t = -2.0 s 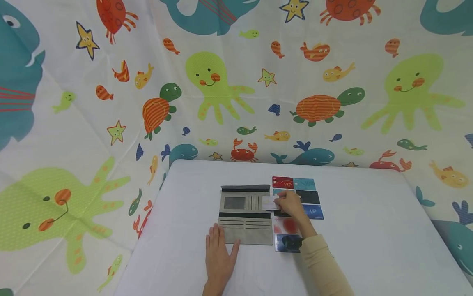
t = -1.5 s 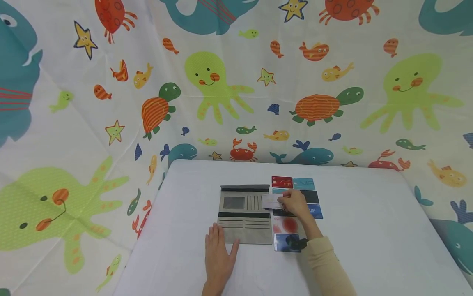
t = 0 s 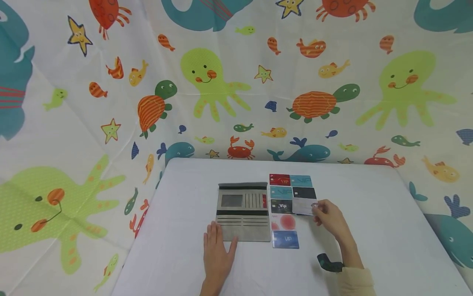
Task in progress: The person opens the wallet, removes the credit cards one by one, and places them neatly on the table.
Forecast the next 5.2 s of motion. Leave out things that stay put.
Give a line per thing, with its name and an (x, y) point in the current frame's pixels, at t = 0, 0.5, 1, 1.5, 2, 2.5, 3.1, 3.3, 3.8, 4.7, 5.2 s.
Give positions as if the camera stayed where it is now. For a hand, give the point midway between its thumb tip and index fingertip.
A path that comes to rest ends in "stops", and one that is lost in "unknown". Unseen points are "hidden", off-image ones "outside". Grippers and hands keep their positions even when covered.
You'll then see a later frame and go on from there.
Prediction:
white credit card: (305, 206) (310, 220) (310, 222) (309, 222) (308, 222) (308, 222) (307, 222) (313, 221) stops
right hand: (311, 209) (318, 222) (320, 226) (319, 223) (316, 221) (316, 223) (314, 219) (310, 215) (289, 202) (264, 199) (260, 201)

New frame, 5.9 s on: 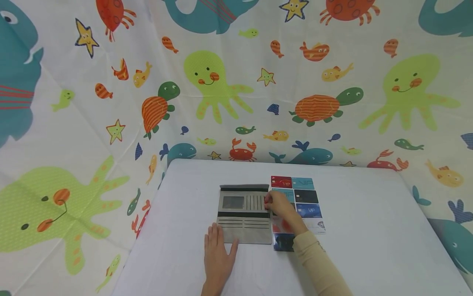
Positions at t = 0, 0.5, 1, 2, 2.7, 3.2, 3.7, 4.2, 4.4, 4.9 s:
red VIP credit card: (266, 202) (267, 202) (266, 201) (267, 201) (268, 201) (270, 200) (273, 200) (281, 198) (287, 197) (304, 202)
right hand: (261, 204) (262, 203) (262, 200) (263, 198) (268, 196) (268, 199) (274, 199) (285, 197) (292, 198) (310, 204)

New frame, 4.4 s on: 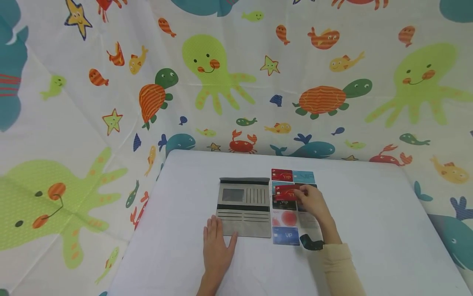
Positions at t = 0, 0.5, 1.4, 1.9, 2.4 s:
red VIP credit card: (287, 192) (305, 197) (317, 231) (317, 232) hidden
right hand: (293, 193) (311, 199) (325, 231) (324, 234) unknown

